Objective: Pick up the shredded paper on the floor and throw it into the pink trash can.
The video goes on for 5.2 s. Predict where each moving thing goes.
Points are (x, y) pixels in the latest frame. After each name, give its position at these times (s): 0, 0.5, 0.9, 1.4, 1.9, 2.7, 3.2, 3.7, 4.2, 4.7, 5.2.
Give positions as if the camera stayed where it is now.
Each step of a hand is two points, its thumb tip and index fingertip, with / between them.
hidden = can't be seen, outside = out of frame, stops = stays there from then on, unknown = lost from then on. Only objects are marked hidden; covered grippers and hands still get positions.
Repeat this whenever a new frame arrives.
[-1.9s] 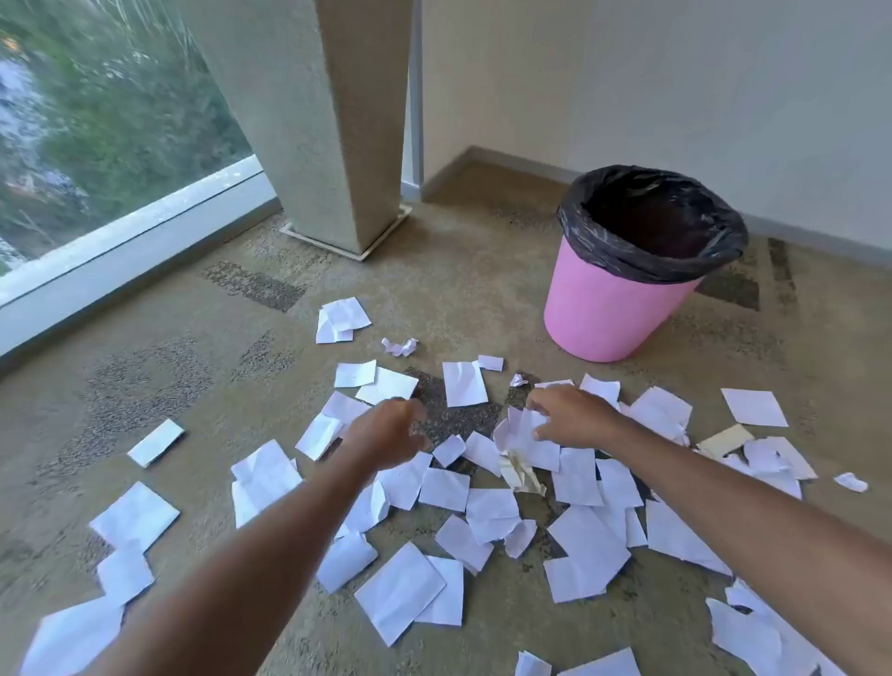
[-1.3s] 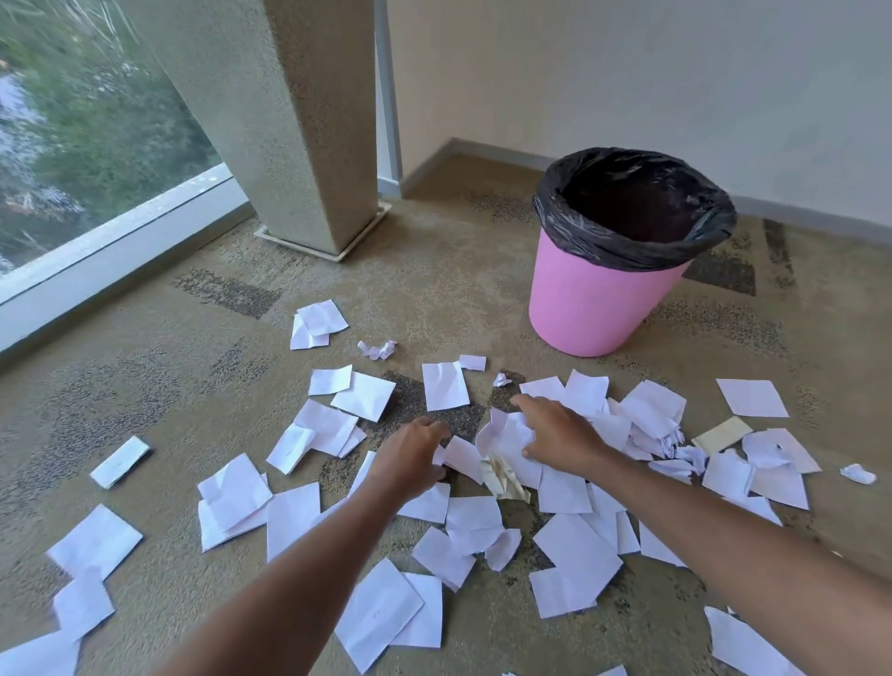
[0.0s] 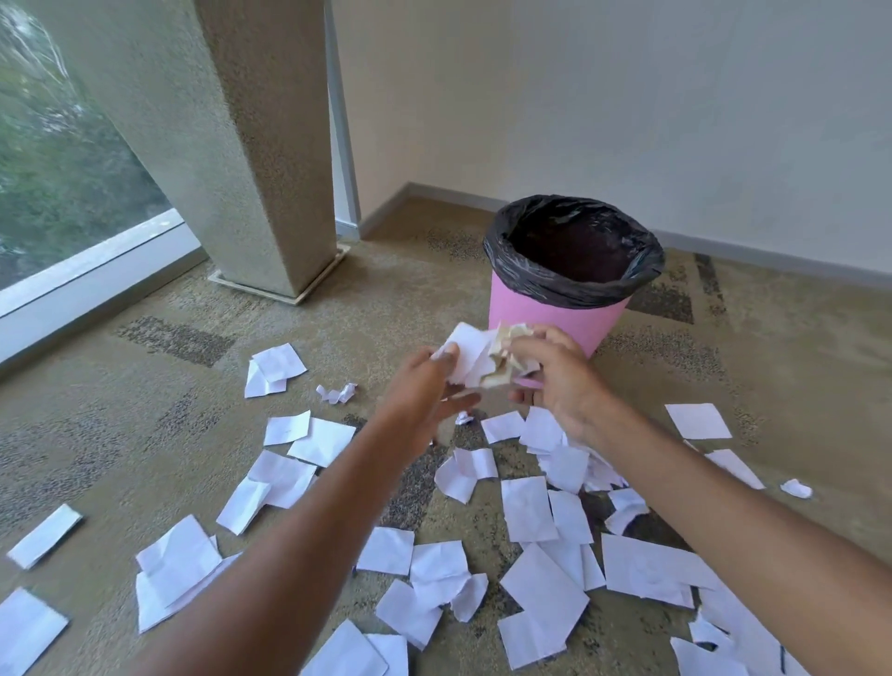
crumpled cream and white paper bunch: (507, 355) (598, 238) hidden hidden hidden hidden hidden hidden hidden hidden hidden
small white paper scrap: (467, 351) (566, 239) hidden hidden hidden hidden hidden hidden hidden hidden hidden
creased white paper scraps: (464, 471) (464, 471) (464, 471) (464, 471) (481, 464) (530, 408) (587, 229) (554, 240) hidden hidden hidden
bunch of white paper scraps: (564, 467) (564, 467) (564, 467) (564, 467) (565, 462) (593, 413) (652, 228) (608, 257) hidden hidden hidden
left hand: (454, 355)/(460, 364) (555, 172)/(581, 217) (560, 199)/(550, 238) (512, 397)/(515, 398) (478, 484)/(475, 454) (523, 409)/(518, 418) (591, 211)/(590, 225) (585, 168)/(561, 219) (571, 298)/(575, 329) (550, 452)/(531, 402) (533, 435)/(530, 416)
right hand: (504, 348)/(509, 341) (621, 212)/(599, 226) (633, 252)/(626, 252) (635, 307)/(626, 303) (552, 479)/(565, 442) (589, 413)/(592, 394) (640, 238)/(642, 213) (615, 228)/(636, 220) (663, 305)/(661, 300) (595, 447)/(601, 424) (604, 441)/(593, 422)

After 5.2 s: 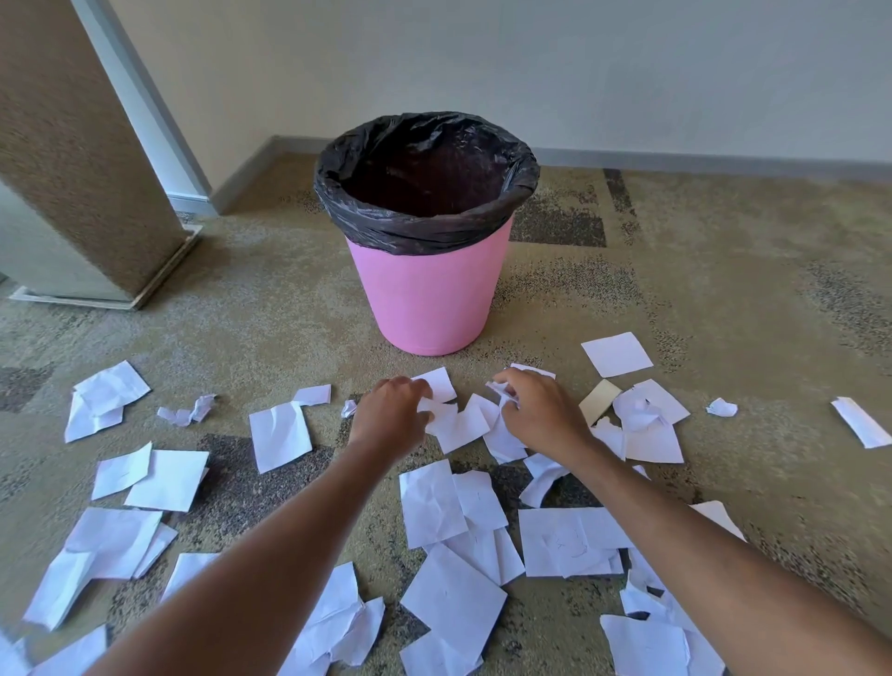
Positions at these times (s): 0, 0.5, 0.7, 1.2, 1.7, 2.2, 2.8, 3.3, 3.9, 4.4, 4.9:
white paper piece: (435, 385) (436, 406) (441, 392) (450, 245) (422, 159) hidden hidden hidden hidden hidden hidden
square white paper piece: (516, 381) (511, 368) (506, 367) (505, 252) (478, 160) hidden hidden hidden hidden hidden hidden
small rectangular white paper piece: (463, 428) (463, 428) (463, 428) (463, 428) (463, 428) (463, 428) (463, 428) (481, 415) (486, 418) (485, 342) (423, 136)
crumpled white paper scrap: (543, 433) (543, 433) (543, 433) (543, 433) (543, 433) (543, 433) (543, 433) (539, 429) (543, 420) (525, 342) (461, 130)
left hand: (431, 411)/(427, 389) (411, 397)/(415, 389) (409, 384)/(418, 368) (436, 261)/(444, 246) (352, 62)/(409, 166) (348, 96)/(401, 148) (471, 401)/(469, 386) (475, 444)/(468, 387) (463, 425)/(472, 400) (488, 351)/(480, 347) (433, 153)/(427, 150)
right hand: (512, 401)/(499, 381) (534, 375)/(527, 363) (536, 374)/(525, 365) (510, 264)/(506, 248) (474, 100)/(458, 124) (495, 107)/(485, 109) (553, 366)/(551, 358) (522, 448)/(535, 419) (556, 425)/(541, 413) (521, 344)/(516, 327) (460, 136)/(460, 112)

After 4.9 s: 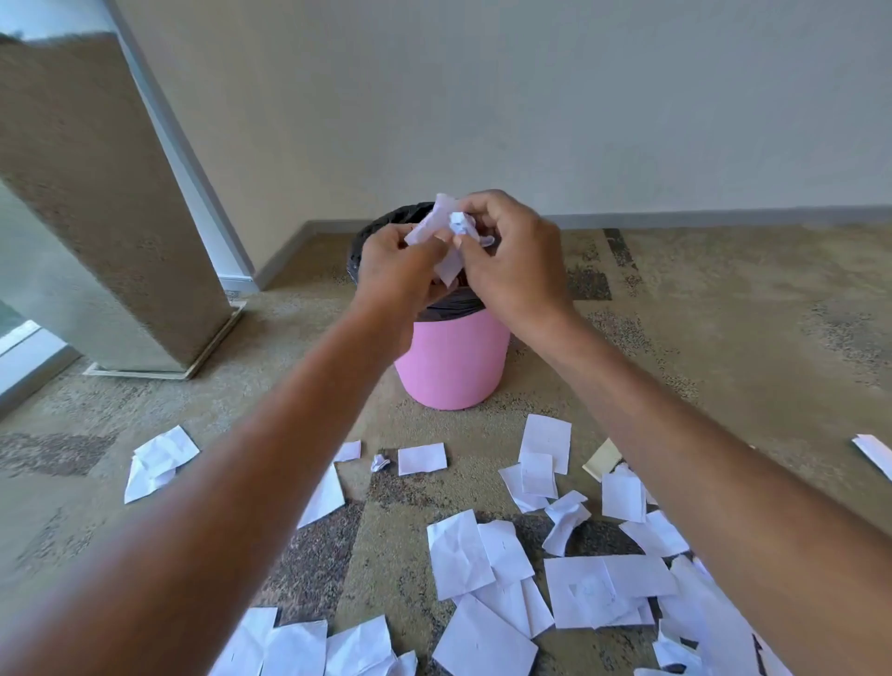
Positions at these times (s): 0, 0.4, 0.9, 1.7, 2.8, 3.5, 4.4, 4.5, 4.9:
crumpled white paper scrap: (466, 226) (452, 262) hidden hidden hidden hidden hidden hidden hidden
rectangular white paper slip: (421, 459) (421, 459) (421, 459) (436, 455) (534, 478) (518, 401) hidden hidden hidden
folded white paper scraps: (566, 521) (566, 521) (566, 521) (566, 521) (568, 514) (556, 432) hidden hidden hidden
left hand: (444, 242)/(440, 239) (411, 227)/(408, 230) (450, 372)/(453, 384) (419, 467)/(426, 447) (524, 483)/(520, 457) (516, 405)/(520, 396) (391, 199)/(414, 246) (391, 201)/(413, 244) (441, 286)/(460, 301)
right hand: (465, 230)/(464, 212) (465, 248)/(455, 210) (550, 336)/(522, 309) (536, 483)/(532, 442) (557, 508)/(561, 479) (549, 421)/(554, 389) (470, 230)/(481, 222) (472, 228)/(483, 221) (518, 290)/(515, 273)

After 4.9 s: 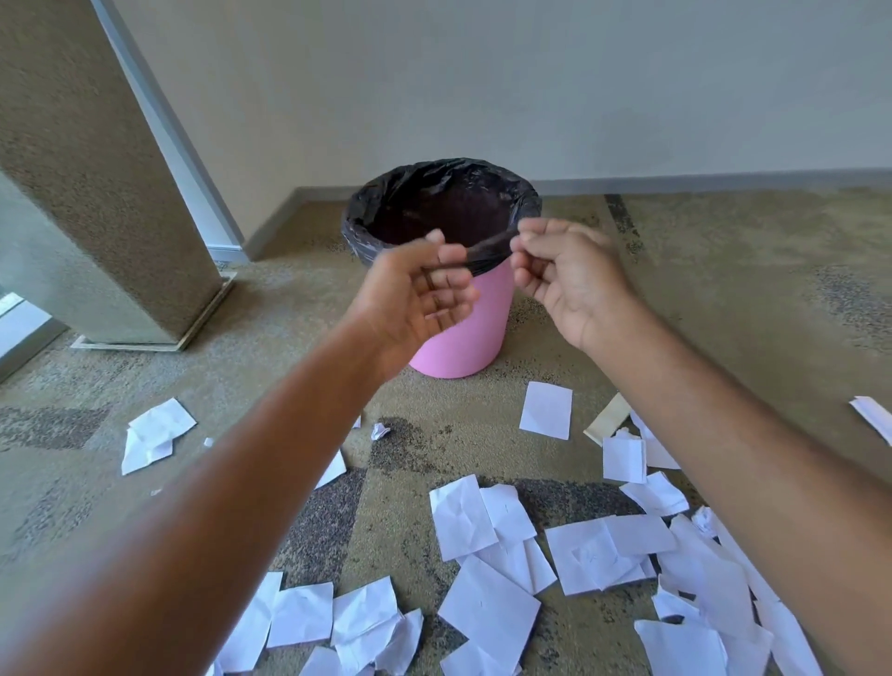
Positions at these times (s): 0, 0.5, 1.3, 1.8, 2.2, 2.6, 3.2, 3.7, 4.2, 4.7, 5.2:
wrinkled white paper sheet: (461, 517) (461, 517) (466, 513) (467, 512) (468, 512) (467, 518) (460, 333) (384, 200) hidden hidden hidden
flat white paper pieces: (546, 410) (546, 410) (544, 413) (535, 403) (528, 395) (551, 390) (533, 328) (464, 194) hidden hidden hidden
left hand: (443, 243)/(464, 260) (481, 522)/(486, 459) (467, 496)/(472, 464) (496, 525)/(499, 463) (496, 527)/(508, 473) (475, 500)/(496, 469) (435, 333)/(446, 331) (378, 160)/(403, 203) (264, 183)/(288, 216) (214, 409)/(208, 403) (233, 438)/(235, 424)
right hand: (523, 249)/(519, 231) (514, 449)/(520, 436) (545, 424)/(551, 394) (509, 432)/(547, 378) (517, 419)/(542, 384) (565, 415)/(552, 387) (530, 338)/(520, 311) (466, 161)/(461, 164) (437, 161)/(442, 171) (335, 316)/(334, 310) (363, 434)/(362, 422)

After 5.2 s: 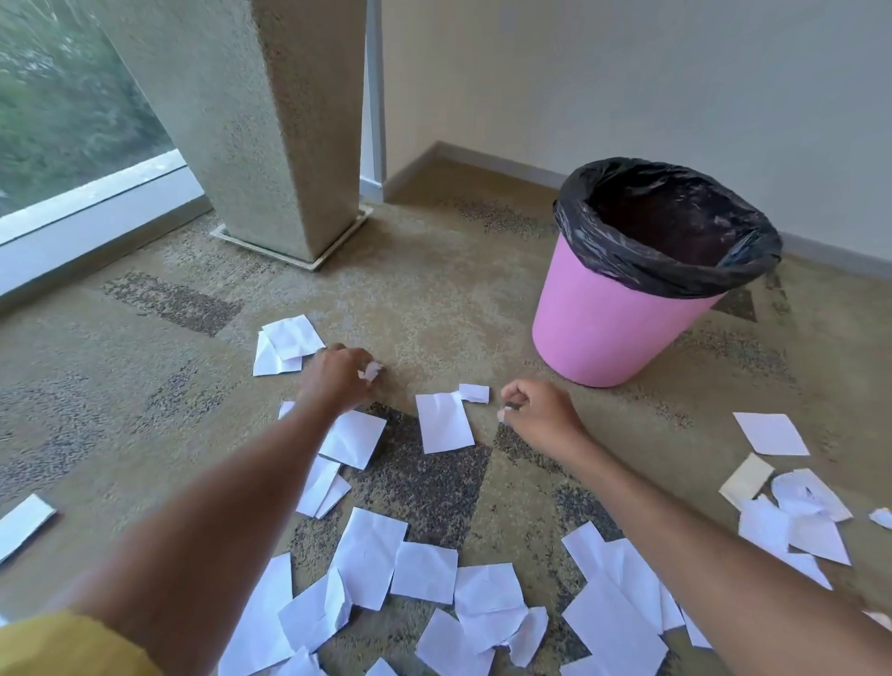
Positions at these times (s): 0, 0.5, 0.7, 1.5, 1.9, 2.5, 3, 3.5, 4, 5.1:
twisted white paper scrap: (371, 371) (436, 380) (450, 401) (440, 409) (439, 408) (456, 389) (532, 315) (693, 192) hidden hidden
tiny crumpled paper ball: (503, 414) (493, 384) hidden hidden hidden hidden hidden hidden hidden hidden
tiny white paper slip: (474, 393) (472, 393) (471, 393) (469, 396) (470, 395) (479, 387) (551, 296) hidden hidden hidden
white paper square: (445, 421) (445, 421) (445, 421) (445, 421) (445, 425) (452, 417) (532, 331) (697, 195) hidden hidden
left hand: (370, 377)/(370, 362) (418, 375)/(423, 378) (430, 400)/(442, 396) (417, 402)/(429, 400) (414, 403)/(426, 401) (447, 398)/(458, 378) (492, 304)/(524, 270) (647, 196)/(641, 165) (496, 259)/(523, 241) (304, 418)/(307, 394)
right hand: (501, 415)/(501, 402) (494, 392)/(479, 379) (484, 400)/(469, 373) (474, 401)/(468, 392) (473, 410)/(468, 416) (453, 382)/(445, 389) (514, 295)/(514, 298) (689, 184)/(682, 181) (702, 192)/(705, 195) (374, 390)/(377, 389)

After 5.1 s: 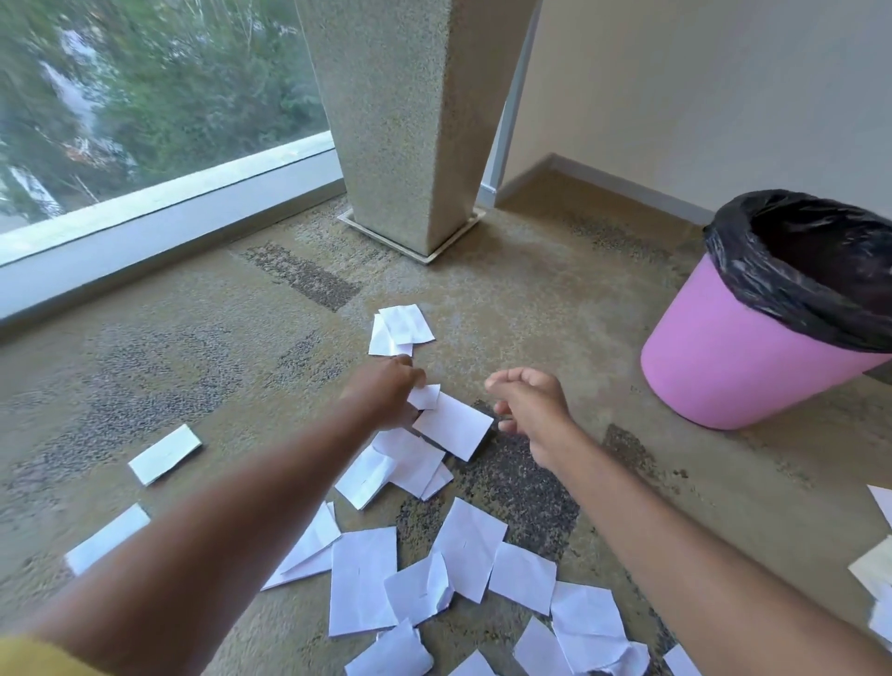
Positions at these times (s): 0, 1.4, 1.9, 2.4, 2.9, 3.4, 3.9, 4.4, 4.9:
stack of white paper scraps: (400, 329) (419, 316) (423, 318) (431, 328) (444, 365) (605, 299) (837, 217) hidden hidden
pair of overlapping white papers: (447, 420) (475, 386) (476, 385) (477, 385) (508, 387) (724, 301) outside outside hidden
left hand: (416, 402)/(418, 380) (418, 333)/(409, 302) (417, 331)/(401, 310) (417, 337)/(415, 325) (450, 359)/(433, 362) (609, 289)/(608, 306) (865, 197)/(831, 219) outside/(849, 216) (806, 185)/(811, 249)
right hand: (491, 388)/(492, 387) (482, 409)/(495, 424) (481, 409)/(493, 423) (481, 406)/(494, 420) (506, 398)/(505, 413) (661, 313)/(651, 317) outside outside outside/(881, 264)

